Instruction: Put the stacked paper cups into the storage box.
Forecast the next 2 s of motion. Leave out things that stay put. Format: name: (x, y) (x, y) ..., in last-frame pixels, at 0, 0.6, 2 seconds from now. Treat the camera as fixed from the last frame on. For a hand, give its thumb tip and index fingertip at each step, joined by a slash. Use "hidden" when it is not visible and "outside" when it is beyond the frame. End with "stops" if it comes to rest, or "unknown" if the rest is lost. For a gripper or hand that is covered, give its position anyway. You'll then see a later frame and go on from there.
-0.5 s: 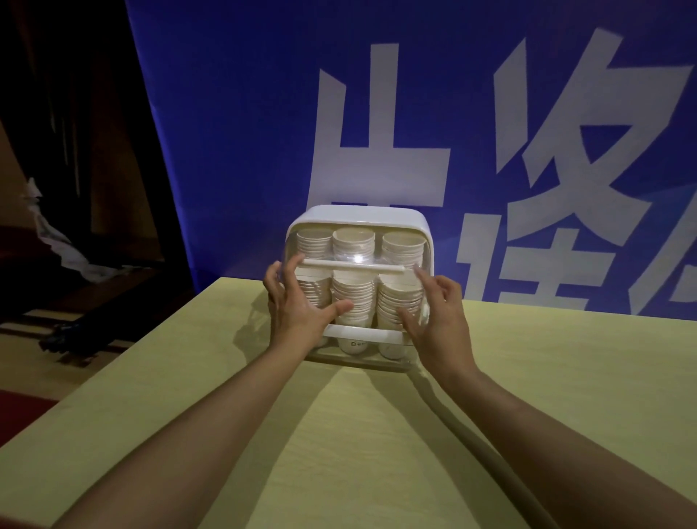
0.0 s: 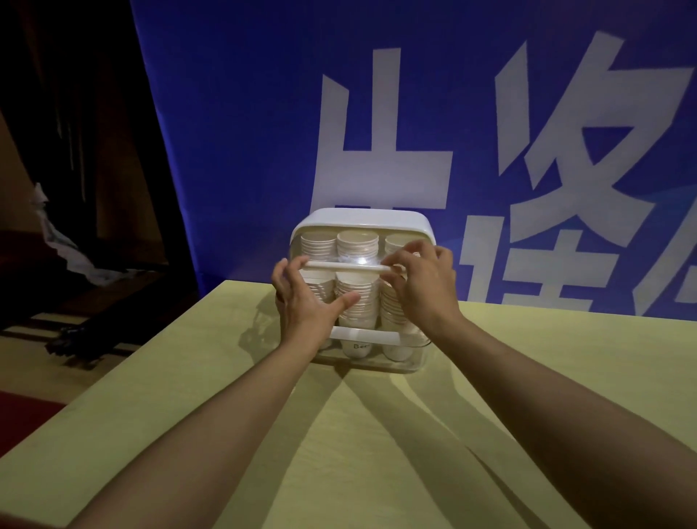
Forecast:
clear storage box lid with white handle: (355, 263) (354, 274) (354, 304)
left hand: (356, 294)/(307, 257) (354, 301)/(306, 267) (308, 306)/(299, 317)
right hand: (382, 267)/(384, 258) (383, 283)/(387, 270) (408, 323)/(431, 293)

